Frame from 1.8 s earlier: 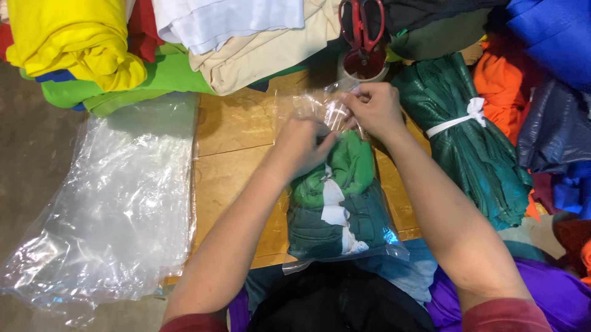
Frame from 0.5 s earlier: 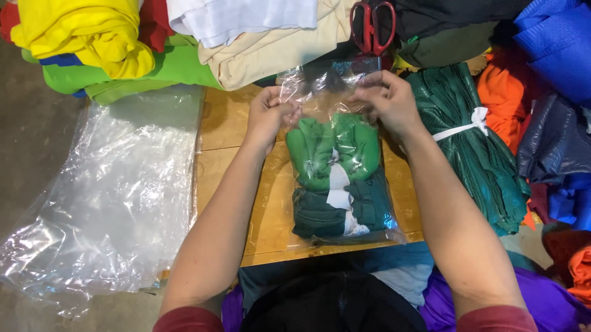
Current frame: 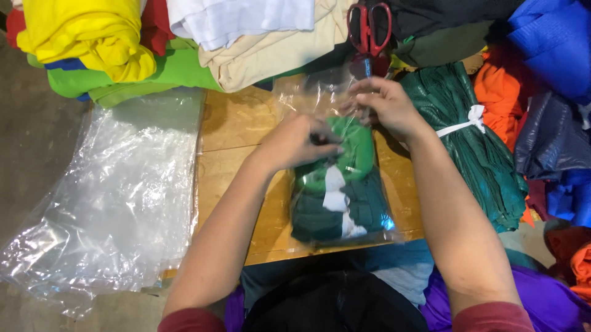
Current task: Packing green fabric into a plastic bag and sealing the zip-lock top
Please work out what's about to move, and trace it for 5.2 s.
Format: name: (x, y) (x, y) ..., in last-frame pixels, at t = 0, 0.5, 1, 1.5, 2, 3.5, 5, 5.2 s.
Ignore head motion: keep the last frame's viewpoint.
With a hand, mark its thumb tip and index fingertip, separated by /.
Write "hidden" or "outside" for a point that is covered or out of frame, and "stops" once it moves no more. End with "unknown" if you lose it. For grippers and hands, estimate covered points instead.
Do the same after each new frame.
clear plastic bag of green fabric: (338, 169) (333, 190) (332, 191) (327, 189) stops
left hand: (338, 154)/(341, 147) (363, 177)/(360, 169) (291, 95)/(304, 62) (309, 97)/(308, 87) (314, 115)/(298, 61) (321, 119)/(321, 84) (304, 2)/(279, 42) outside/(289, 26)
right hand: (356, 98)/(350, 89) (359, 141)/(354, 139) (345, 110)/(341, 112) (303, 90)/(311, 66) (253, 103)/(253, 67) (215, 29)/(256, 77) (300, 135)/(309, 137) (313, 92)/(307, 65)

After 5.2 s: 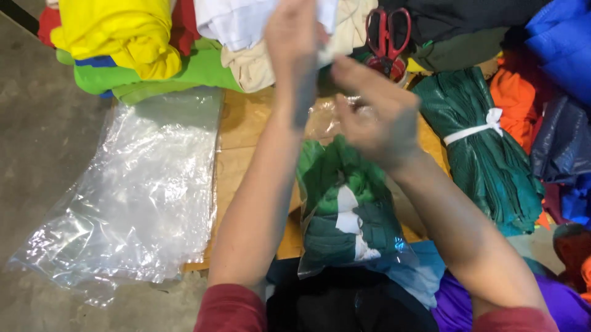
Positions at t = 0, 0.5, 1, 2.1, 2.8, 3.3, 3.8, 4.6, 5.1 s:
clear plastic bag of green fabric: (347, 187) (347, 187) (345, 185) (344, 186) (344, 186) (344, 186) (344, 186) (343, 191) (339, 207)
left hand: outside/(319, 30) (395, 32)/(363, 68) (359, 144)/(355, 140) (296, 108)/(293, 110) (297, 110)/(298, 109) (293, 111)/(295, 110) (300, 102)/(295, 102) (344, 165)/(341, 159) (323, 128)/(323, 113)
right hand: (338, 94)/(335, 68) (367, 162)/(377, 151) (413, 162)/(418, 141) (396, 85)/(367, 73) (372, 116)/(352, 103) (349, 73)/(344, 69) (386, 78)/(393, 59) (365, 109)/(360, 91) (353, 122)/(355, 120)

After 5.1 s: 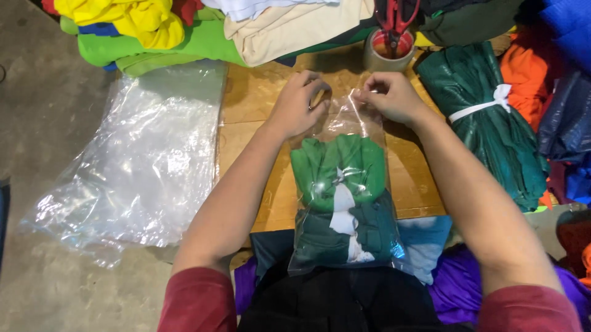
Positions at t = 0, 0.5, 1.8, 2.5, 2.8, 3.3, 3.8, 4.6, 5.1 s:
left hand: (329, 104)/(329, 89) (321, 103)/(318, 99) (307, 105)/(311, 102) (300, 103)/(306, 98) (304, 103)/(306, 97) (308, 102)/(312, 92) (305, 96)/(310, 91) (304, 95)/(312, 92) (304, 100)/(314, 94)
right hand: (359, 98)/(361, 97) (364, 102)/(362, 84) (373, 98)/(366, 90) (381, 97)/(366, 88) (382, 92)/(369, 90) (383, 91)/(367, 89) (380, 89)/(372, 70) (385, 94)/(373, 89) (380, 91)/(376, 89)

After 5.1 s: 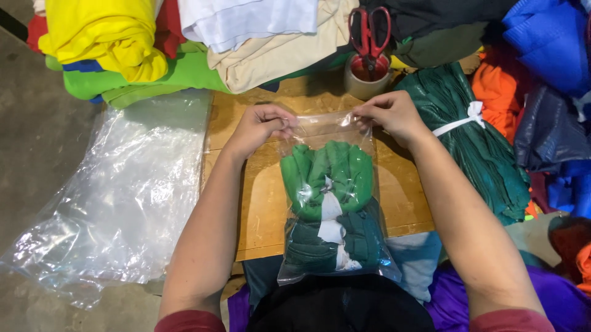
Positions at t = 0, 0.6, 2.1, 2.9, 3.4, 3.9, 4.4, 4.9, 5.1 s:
left hand: (286, 124)/(295, 118) (301, 113)/(307, 113) (301, 124)/(308, 116) (293, 124)/(301, 114) (291, 125)/(300, 116) (292, 123)/(300, 113) (292, 124)/(300, 118) (292, 119)/(301, 111) (291, 131)/(300, 127)
right hand: (359, 112)/(355, 110) (357, 114)/(357, 111) (346, 118)/(338, 113) (355, 121)/(339, 110) (354, 122)/(339, 110) (353, 120)/(337, 108) (353, 122)/(336, 109) (353, 118)/(337, 106) (355, 121)/(335, 117)

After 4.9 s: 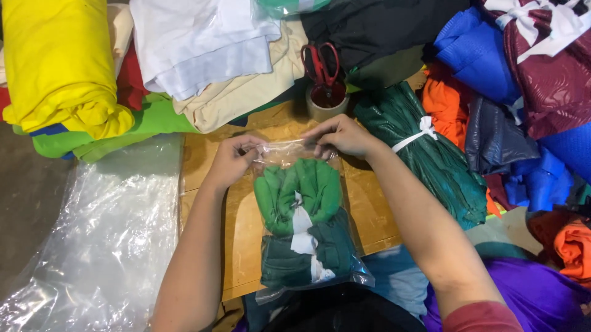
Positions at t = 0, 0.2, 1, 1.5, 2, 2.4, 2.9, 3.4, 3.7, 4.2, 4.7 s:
clear plastic bag of green fabric: (302, 216) (302, 220) (302, 218) (304, 220) (304, 218) (312, 226) (309, 214) (309, 211) (309, 210) stops
left hand: (260, 151)/(268, 143) (260, 163)/(268, 158) (258, 155)/(270, 146) (265, 161)/(272, 156) (265, 154)/(269, 147) (271, 162)/(277, 151) (261, 153)/(271, 144) (262, 154)/(267, 145) (259, 150)/(261, 149) (262, 155)/(269, 140) (276, 143)/(287, 138)
right hand: (319, 143)/(302, 134) (320, 146)/(301, 144) (325, 143)/(308, 138) (328, 142)/(309, 145) (330, 144)/(309, 143) (330, 145)/(310, 148) (324, 140)/(310, 135) (328, 138)/(312, 137) (325, 136)/(311, 139) (315, 136)/(309, 129) (316, 141)/(312, 135)

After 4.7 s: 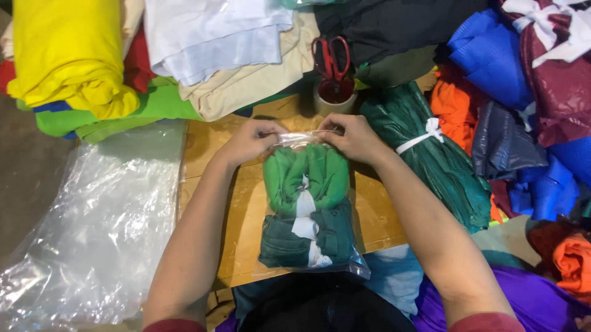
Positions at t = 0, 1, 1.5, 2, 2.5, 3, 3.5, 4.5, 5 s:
left hand: (280, 136)/(291, 132) (280, 141)/(287, 137) (285, 133)/(282, 144) (297, 130)/(286, 145) (299, 130)/(287, 143) (300, 130)/(288, 144) (300, 130)/(290, 144) (276, 146)/(281, 142) (276, 144)/(284, 138)
right hand: (321, 137)/(317, 131) (307, 136)/(308, 137) (309, 139)/(308, 139) (303, 136)/(308, 138) (305, 136)/(310, 139) (306, 136)/(308, 140) (308, 136)/(308, 140) (314, 140)/(310, 143) (331, 142)/(315, 136)

